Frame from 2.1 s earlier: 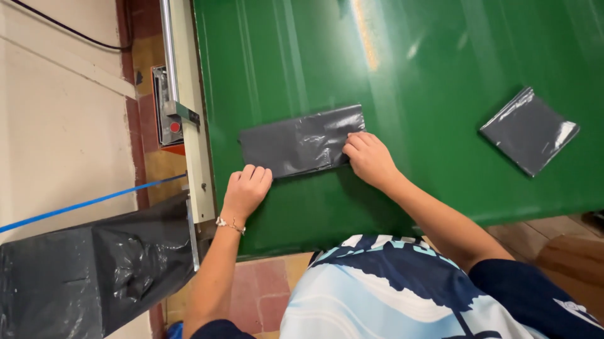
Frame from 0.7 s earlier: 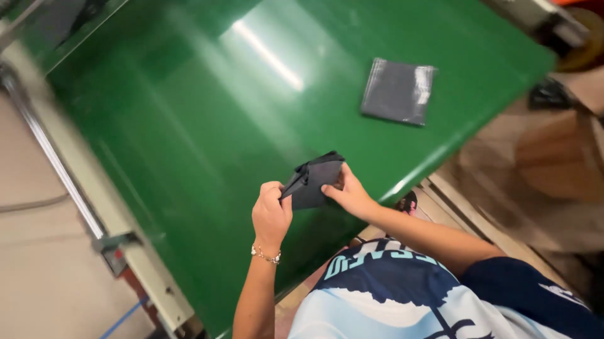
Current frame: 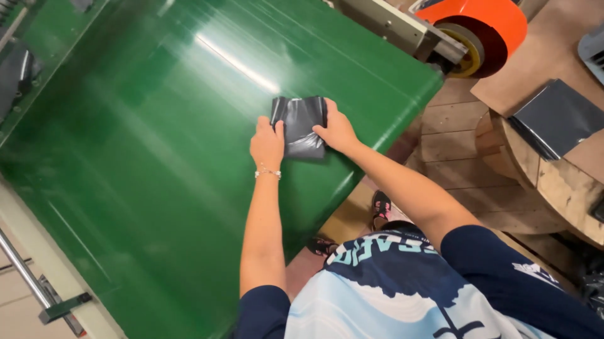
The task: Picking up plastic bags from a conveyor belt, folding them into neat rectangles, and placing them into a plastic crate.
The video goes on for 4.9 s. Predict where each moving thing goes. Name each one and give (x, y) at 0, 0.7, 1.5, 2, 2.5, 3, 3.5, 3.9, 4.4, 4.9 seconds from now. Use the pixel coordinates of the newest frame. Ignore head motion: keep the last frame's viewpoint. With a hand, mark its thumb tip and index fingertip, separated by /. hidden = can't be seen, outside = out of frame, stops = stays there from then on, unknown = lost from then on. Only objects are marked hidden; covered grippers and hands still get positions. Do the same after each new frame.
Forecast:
dark gray plastic bag: (299, 119) (405, 128) (547, 128) (558, 119) (558, 121) (567, 117) (559, 122) stops
dark gray plastic bag: (304, 148) (425, 128) (552, 128) hidden hidden hidden hidden hidden hidden hidden
dark gray plastic bag: hidden hidden hidden hidden hidden (113, 38) (113, 38) (113, 38) (230, 114) (240, 102)
left hand: (281, 121)/(270, 126) (416, 115)/(409, 105) (417, 169)/(417, 169) (416, 174)/(414, 171) (391, 184)/(389, 182) (322, 233)/(322, 232) (284, 264)/(276, 259) (304, 247)/(292, 241) (326, 214)/(309, 195) (311, 178)/(294, 168)
right hand: (313, 128)/(325, 99) (435, 119)/(438, 95) (585, 129)/(583, 130) (545, 102)/(577, 82) (525, 101)/(564, 77) (550, 95)/(574, 84) (338, 150)/(339, 136) (342, 111)/(357, 91) (346, 118)/(364, 104) (336, 91)/(335, 68)

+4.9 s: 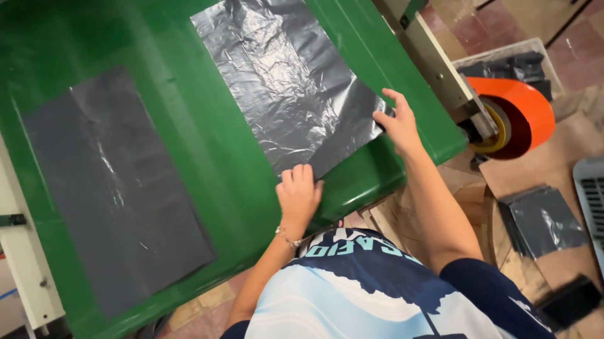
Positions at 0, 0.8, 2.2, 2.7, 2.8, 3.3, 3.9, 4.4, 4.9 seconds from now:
dark gray plastic bag: (288, 87) (300, 107) (291, 106) (294, 128) (294, 128) (298, 129) (317, 132) (333, 131) (327, 129)
left hand: (319, 186)/(307, 170) (242, 104)/(236, 104) (237, 97)/(263, 100) (227, 140)/(238, 135) (236, 143)/(231, 138) (302, 153)/(282, 126) (308, 172)/(298, 175) (311, 124)/(298, 133) (261, 184)/(240, 178)
right hand: (377, 116)/(385, 94) (348, 84)/(356, 81) (308, 64)/(308, 57) (345, 132)/(339, 131) (346, 134)/(340, 130) (295, 139)/(299, 104) (309, 186)/(302, 177) (347, 149)/(343, 146) (326, 172)/(322, 174)

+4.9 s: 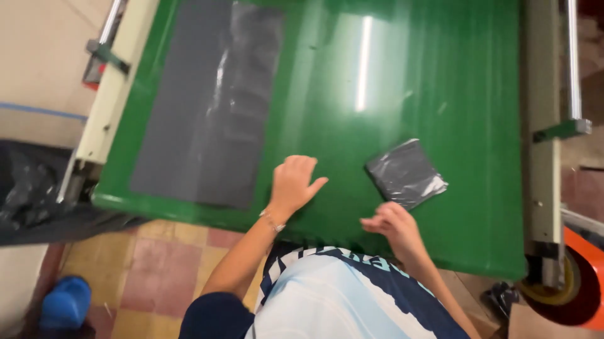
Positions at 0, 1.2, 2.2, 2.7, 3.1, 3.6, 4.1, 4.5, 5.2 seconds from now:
dark gray plastic bag: (212, 102) (206, 100) (244, 123) (246, 126) (246, 122) (233, 138) (230, 144) (246, 154) (276, 161)
left hand: (326, 179)/(313, 162) (224, 207)/(215, 174) (181, 77)/(177, 73) (202, 78)/(187, 54) (229, 96)/(232, 95) (152, 94)/(195, 107) (185, 166)/(180, 153) (210, 190)/(207, 188) (255, 139)/(245, 134)
right hand: (386, 210)/(379, 209) (232, 170)/(221, 169) (280, 104)/(280, 101) (279, 83)/(292, 65) (281, 80)/(288, 71) (265, 151)/(256, 148) (267, 167)/(260, 163) (214, 190)/(206, 171) (277, 167)/(274, 168)

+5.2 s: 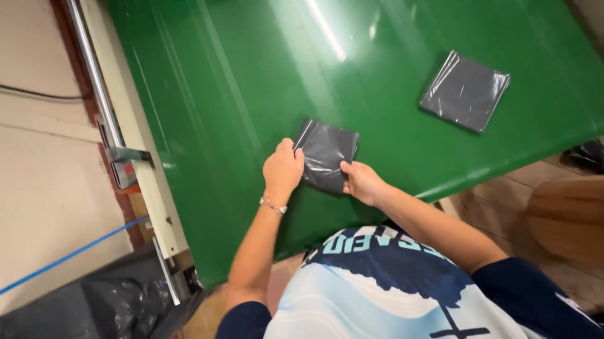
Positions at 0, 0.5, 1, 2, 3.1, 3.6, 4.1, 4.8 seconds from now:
dark gray plastic bag: (464, 91) (464, 91) (460, 94) outside hidden hidden hidden hidden
dark gray plastic bag: (327, 156) (379, 153) (474, 84) outside outside hidden hidden hidden
left hand: (302, 149)/(290, 150) (359, 150)/(348, 146) (459, 73)/(442, 73) (564, 139)/(568, 125) (521, 156)/(517, 155) (487, 167)/(483, 166) (415, 190)/(411, 191) (316, 217)/(315, 219)
right hand: (337, 161)/(333, 164) (382, 164)/(397, 142) (491, 98)/(506, 96) outside outside unknown

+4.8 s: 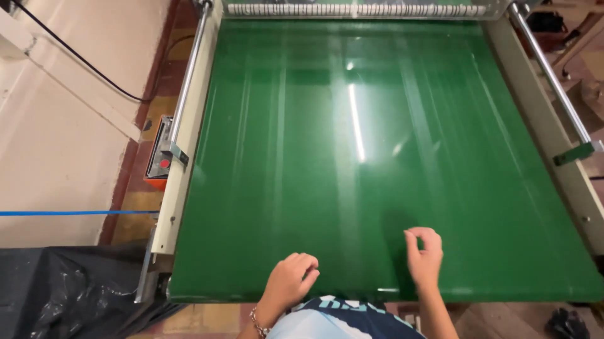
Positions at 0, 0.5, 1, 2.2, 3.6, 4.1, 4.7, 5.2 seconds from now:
dark gray plastic bag: (288, 18) (288, 18) (288, 18) (271, 188) (273, 187) (273, 181) (266, 179) (266, 175)
left hand: (315, 271)/(312, 272) (293, 260)/(290, 258) (294, 220)/(290, 207) (266, 212)/(258, 210) (246, 181)/(240, 182) (282, 248)/(277, 231) (271, 214)/(263, 207) (258, 176)/(274, 185)
right hand: (409, 232)/(407, 236) (350, 233)/(349, 233) (340, 232)/(340, 224) (303, 217)/(314, 207) (285, 211)/(299, 201) (315, 213)/(322, 201) (305, 208)/(313, 196) (304, 213)/(302, 210)

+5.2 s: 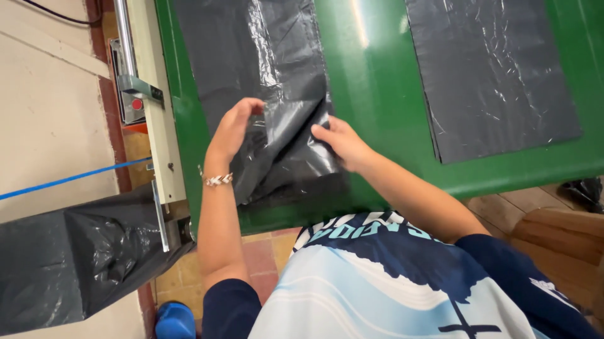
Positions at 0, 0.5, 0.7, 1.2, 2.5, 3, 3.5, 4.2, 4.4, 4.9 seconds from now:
dark gray plastic bag: (260, 92) (259, 90) (259, 92) (263, 92) (269, 92) (269, 86) (293, 118) (292, 107) (292, 102) (286, 120)
left hand: (246, 101)/(269, 107) (331, 170)/(317, 156) (328, 166)/(325, 168) (299, 95)/(268, 77) (324, 112)/(316, 88) (265, 191)/(261, 174) (238, 193)/(244, 187) (236, 68)/(232, 72) (233, 69)/(216, 60) (216, 100)/(257, 97)
right hand: (311, 132)/(309, 129) (340, 144)/(335, 141) (334, 142)/(341, 132) (347, 131)/(354, 127) (320, 129)/(337, 122) (328, 147)/(322, 128) (381, 177)/(368, 170) (323, 49)/(325, 22) (319, 51)/(320, 26) (330, 93)/(325, 89)

